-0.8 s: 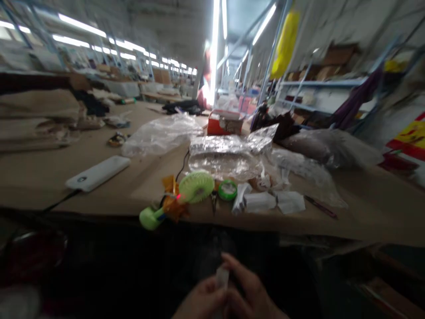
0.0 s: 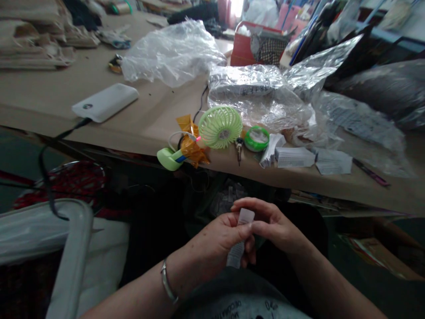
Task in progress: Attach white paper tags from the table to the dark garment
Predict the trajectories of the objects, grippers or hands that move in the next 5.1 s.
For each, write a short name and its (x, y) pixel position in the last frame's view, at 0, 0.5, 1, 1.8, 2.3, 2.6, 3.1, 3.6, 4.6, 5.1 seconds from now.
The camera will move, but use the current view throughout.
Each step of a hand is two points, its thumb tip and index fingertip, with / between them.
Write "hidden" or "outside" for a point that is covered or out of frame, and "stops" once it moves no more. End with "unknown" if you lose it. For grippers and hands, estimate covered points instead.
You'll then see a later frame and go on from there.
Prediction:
white paper tags: (240, 238) (244, 250) (237, 239) (233, 221) (235, 183) (235, 180) (236, 178) (236, 178) hidden hidden
left hand: (258, 226)/(253, 240) (263, 235)/(264, 245) (255, 226)/(252, 238) (252, 212)/(248, 223) (238, 179)/(243, 184) (235, 173)/(240, 180) (235, 170)/(240, 176) (234, 168)/(239, 176) (228, 193)/(233, 188) (232, 202)/(237, 203)
right hand: (248, 228)/(235, 205) (257, 238)/(244, 231) (250, 226)/(241, 207) (240, 201)/(243, 208) (239, 177)/(240, 184) (240, 173)/(239, 178) (241, 169)/(240, 172) (241, 168)/(240, 171) (258, 149)/(259, 133) (281, 158)/(280, 155)

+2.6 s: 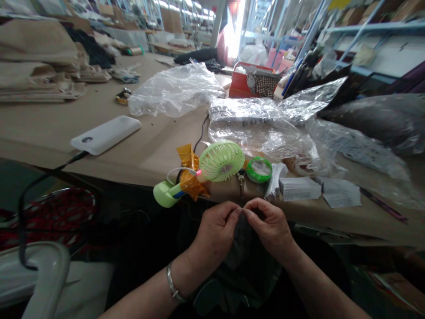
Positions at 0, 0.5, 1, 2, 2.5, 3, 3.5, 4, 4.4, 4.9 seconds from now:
white paper tags: hidden hidden hidden hidden hidden hidden (284, 201) (272, 231) (272, 238) (281, 243)
left hand: (240, 211)/(245, 220) (240, 207)/(245, 214) (238, 204)/(244, 213) (231, 230)/(237, 223) (237, 242)/(242, 242) (243, 246)/(247, 247) (283, 225)/(285, 227) (283, 219)/(283, 223) (279, 223)/(282, 226) (295, 231)/(299, 235)
right hand: (245, 211)/(244, 216) (246, 206)/(245, 209) (246, 204)/(245, 208) (263, 184)/(263, 166) (289, 194)/(287, 190) (284, 196)/(279, 195) (289, 212)/(286, 216) (298, 215)/(295, 199) (305, 207)/(299, 206) (289, 253)/(283, 255)

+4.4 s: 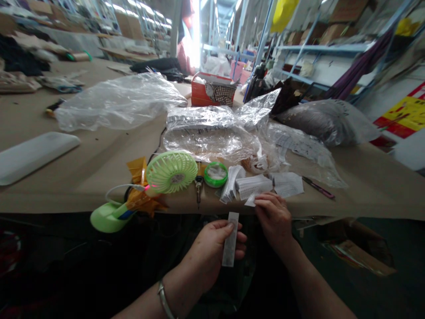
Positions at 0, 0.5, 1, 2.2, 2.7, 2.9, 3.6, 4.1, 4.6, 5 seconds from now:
white paper tags: (230, 240) (235, 244) (233, 247) (223, 252) (220, 259) (219, 261) (217, 267) (214, 272) (202, 268) (197, 259)
left hand: (236, 224)/(240, 227) (246, 229)/(249, 232) (242, 230)/(245, 234) (234, 235)/(235, 238) (232, 238)/(234, 249) (230, 239)/(234, 249) (226, 243)/(234, 255) (226, 249)/(229, 271) (212, 244)/(218, 256) (205, 238)/(211, 253)
right hand: (258, 204)/(254, 204) (241, 253)/(236, 255) (285, 207)/(285, 194) (229, 265)/(222, 267) (233, 233)/(224, 219) (227, 237)/(220, 227) (225, 244)/(216, 229) (221, 254)/(207, 242) (217, 239)/(213, 222) (202, 233)/(207, 239)

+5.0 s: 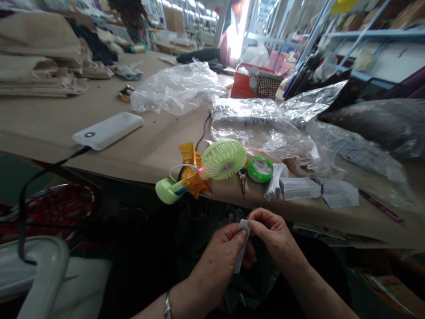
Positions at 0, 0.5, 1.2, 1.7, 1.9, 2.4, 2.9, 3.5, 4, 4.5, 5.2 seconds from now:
white paper tags: (242, 244) (240, 215) (241, 211) (242, 213) (242, 222) hidden hidden hidden hidden hidden hidden
white paper tags: hidden hidden hidden hidden hidden hidden (275, 214) (261, 237) (268, 245) (276, 255) (267, 257)
left hand: (250, 226)/(255, 242) (242, 207)/(247, 212) (241, 203)/(247, 209) (242, 206)/(249, 213) (240, 214)/(245, 218) (248, 230)/(251, 231) (278, 207)/(282, 218) (273, 219)/(273, 221) (275, 226)/(280, 229) (295, 241)/(296, 244) (281, 235)/(277, 241)
right hand: (247, 221)/(250, 228) (246, 205)/(247, 211) (246, 201)/(247, 207) (246, 205)/(245, 208) (260, 216)/(258, 216) (283, 194)/(280, 195) (279, 232)/(275, 234) (292, 207)/(292, 192) (308, 220)/(302, 217) (281, 266)/(273, 270) (327, 215)/(340, 197)

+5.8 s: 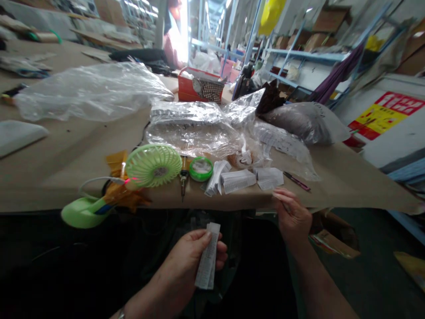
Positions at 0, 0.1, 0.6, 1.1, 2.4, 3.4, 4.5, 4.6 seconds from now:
white paper tags: (208, 257) (209, 254) (198, 254) (196, 260) (195, 272) (182, 228) (182, 216) (183, 216)
left hand: (220, 232)/(220, 237) (219, 231)/(221, 236) (210, 233)/(209, 240) (210, 234)/(211, 239) (209, 243)/(217, 251) (188, 225)/(193, 235) (180, 207)/(187, 213) (180, 207)/(187, 214)
right hand: (275, 202)/(271, 197) (255, 225)/(249, 221) (204, 272)/(194, 275) (208, 271)/(201, 262) (207, 250)/(199, 234) (185, 222)/(189, 227) (187, 206)/(188, 210) (187, 206)/(187, 210)

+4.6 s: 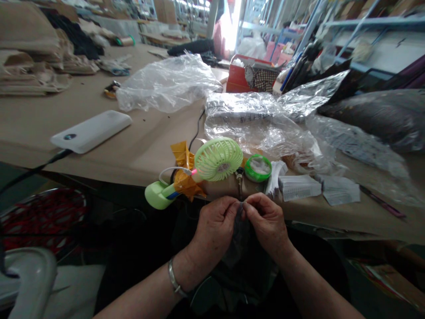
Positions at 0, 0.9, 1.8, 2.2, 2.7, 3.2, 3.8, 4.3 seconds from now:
white paper tags: (240, 215) (234, 226) hidden hidden hidden hidden hidden hidden
white paper tags: hidden hidden (272, 225) (261, 238) (271, 242) (277, 249) (268, 250) (267, 247)
left hand: (239, 205)/(245, 215) (235, 219)/(237, 210) (281, 213)/(283, 221) (270, 222)/(272, 225) (282, 226)/(287, 227) (292, 235)/(289, 235) (279, 231)/(281, 237) (276, 231)/(280, 235)
right hand: (244, 205)/(244, 210) (278, 223)/(278, 226) (276, 249)/(275, 256) (296, 207)/(294, 193) (296, 238)/(289, 238) (282, 258)/(273, 258) (340, 216)/(333, 205) (279, 265)/(269, 266)

